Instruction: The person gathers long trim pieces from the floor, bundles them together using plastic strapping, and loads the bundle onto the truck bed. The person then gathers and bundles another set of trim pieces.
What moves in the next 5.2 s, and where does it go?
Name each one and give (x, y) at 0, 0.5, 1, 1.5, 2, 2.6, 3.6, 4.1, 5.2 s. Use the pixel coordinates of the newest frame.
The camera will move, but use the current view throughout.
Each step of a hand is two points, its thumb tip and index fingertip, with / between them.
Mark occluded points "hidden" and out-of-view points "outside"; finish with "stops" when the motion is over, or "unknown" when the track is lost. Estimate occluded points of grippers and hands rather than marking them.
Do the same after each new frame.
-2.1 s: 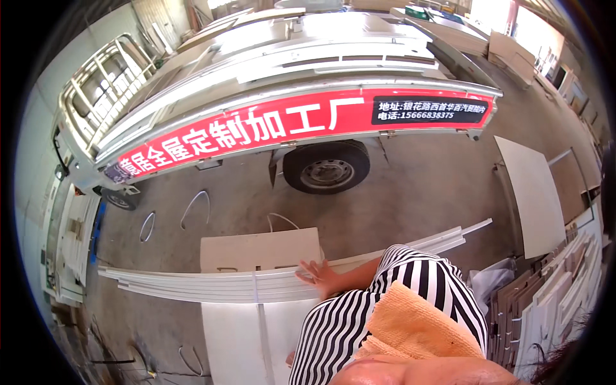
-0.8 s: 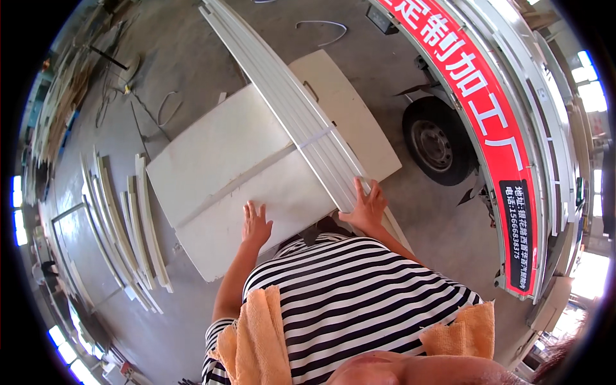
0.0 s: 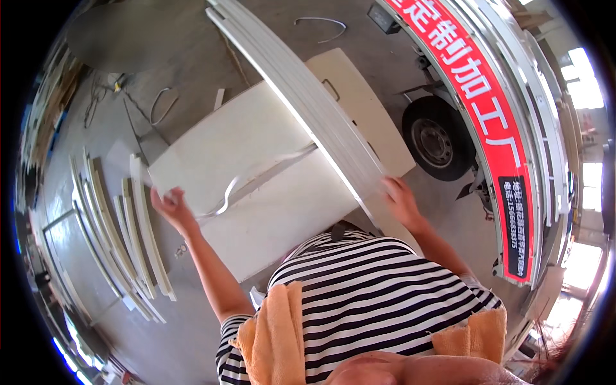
bundle of long white trim pieces: (332, 149) (349, 152) (349, 152) (356, 165) (386, 218) (382, 224) (385, 224) (464, 232) (583, 90)
white plastic strap: (229, 191) (322, 113) (323, 137) (350, 119) (318, 123) (323, 128) (333, 127) (392, 111) outside
left hand: (174, 191)/(164, 184) (213, 182)/(212, 159) (212, 189)/(209, 176) (264, 139)/(273, 122) (320, 120)/(305, 107) (344, 190)/(354, 192) (356, 210)/(358, 198) (404, 183)/(405, 169) (542, 39)/(542, 42)
right hand: (381, 195)/(383, 180) (368, 102)/(364, 100) (351, 123)/(349, 121) (397, 222)/(391, 219) (412, 281)/(407, 277) (406, 259)/(398, 254) (397, 252)/(397, 249) (464, 261)/(475, 258) (585, 129)/(587, 141)

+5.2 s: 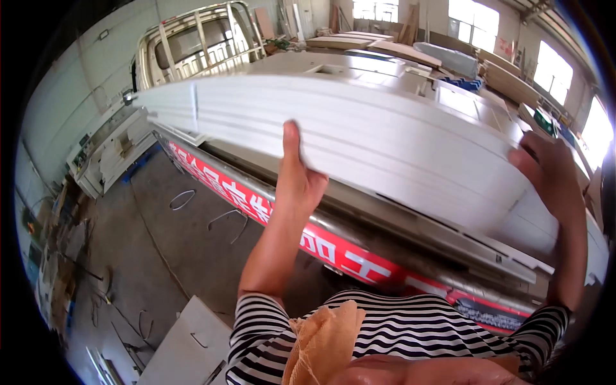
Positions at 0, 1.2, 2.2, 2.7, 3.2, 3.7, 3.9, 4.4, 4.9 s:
bundle of long white trim pieces: (371, 140) (387, 138) hidden hidden hidden hidden hidden hidden hidden
left hand: (281, 126)/(306, 115) (340, 175)/(337, 143) outside outside outside unknown
right hand: (508, 152)/(530, 157) (400, 124)/(411, 130) (402, 128)/(406, 121) outside outside unknown

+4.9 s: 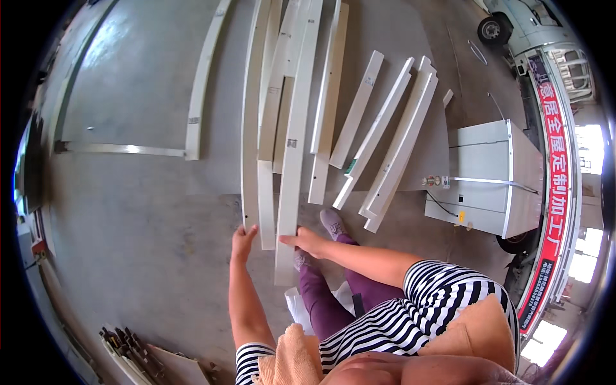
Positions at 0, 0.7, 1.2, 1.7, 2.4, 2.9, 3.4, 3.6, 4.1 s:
long white trim piece: (250, 101) (244, 163) (403, 149) (488, 241) (523, 217) stops
long white trim piece with label: (294, 135) (284, 175) (421, 177) (495, 247) (530, 223) stops
white L-shaped trim piece: (287, 72) (287, 72) (287, 72) (287, 72) (287, 72) (296, 70) (291, 82) (298, 87) (298, 105)
long flat white trim piece: (267, 135) (267, 135) (267, 135) (267, 135) (281, 108) (263, 92) (254, 75) (259, 78) (279, 57)
left hand: (256, 228)/(254, 228) (284, 337)/(272, 331) (304, 326)/(288, 317) (412, 318)/(405, 313) (276, 245)/(264, 244) (269, 215)/(255, 211) (258, 180)/(243, 174) (259, 194)/(244, 188) (309, 264)/(301, 254)
right hand: (280, 236)/(277, 236) (281, 198)/(265, 205) (376, 224)/(352, 228) (481, 245)/(480, 243) (421, 247)/(418, 245) (279, 154)/(293, 145) (273, 144)/(298, 124) (286, 148)/(305, 136) (297, 209)/(304, 192)

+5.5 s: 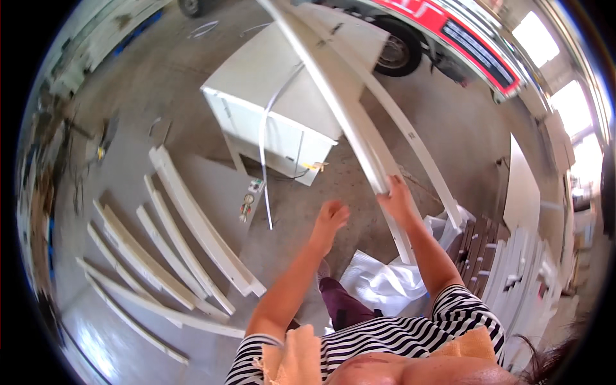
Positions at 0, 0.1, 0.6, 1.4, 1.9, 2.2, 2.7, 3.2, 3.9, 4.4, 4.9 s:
long white trim piece: (364, 120) (364, 120) (364, 120) (364, 120) (364, 120) (364, 120) (364, 120) (364, 120) (360, 93) (371, 74) (365, 74)
long white trim piece with label: (399, 120) (399, 120) (399, 120) (399, 120) (399, 120) (399, 120) (399, 120) (399, 120) (399, 120) (411, 40) (393, 37)
white L-shaped trim piece: (342, 111) (376, 113) (354, 113) (354, 113) (354, 113) (354, 113) (354, 113) (354, 113) (346, 99) (360, 82) (355, 83)
long flat white trim piece: (149, 306) (149, 306) (148, 316) (115, 354) (168, 366) (250, 335) (282, 165) (381, 31) (369, 56) (411, 20) (406, 11)
white trim piece with drilled holes: (154, 265) (154, 265) (154, 265) (162, 307) (205, 319) (268, 285) (266, 189) (329, 105) (333, 107) (359, 84) (358, 81)
left hand: (346, 209)/(341, 204) (311, 241)/(311, 238) (244, 314)/(243, 315) (282, 335)/(271, 326) (193, 315)/(210, 292) (213, 287)/(237, 263) (259, 186)/(268, 182) (330, 114)/(327, 123) (337, 108)/(326, 123) (354, 94)/(345, 108) (355, 103)/(345, 104)
right hand: (384, 197)/(392, 179) (393, 185)/(402, 173) (247, 301)/(244, 294) (242, 333)/(241, 311) (335, 348)/(327, 313) (379, 317)/(363, 285) (393, 279)/(386, 252) (373, 242)/(374, 219) (403, 148)/(407, 142) (404, 135)/(407, 125) (408, 127)/(413, 107)

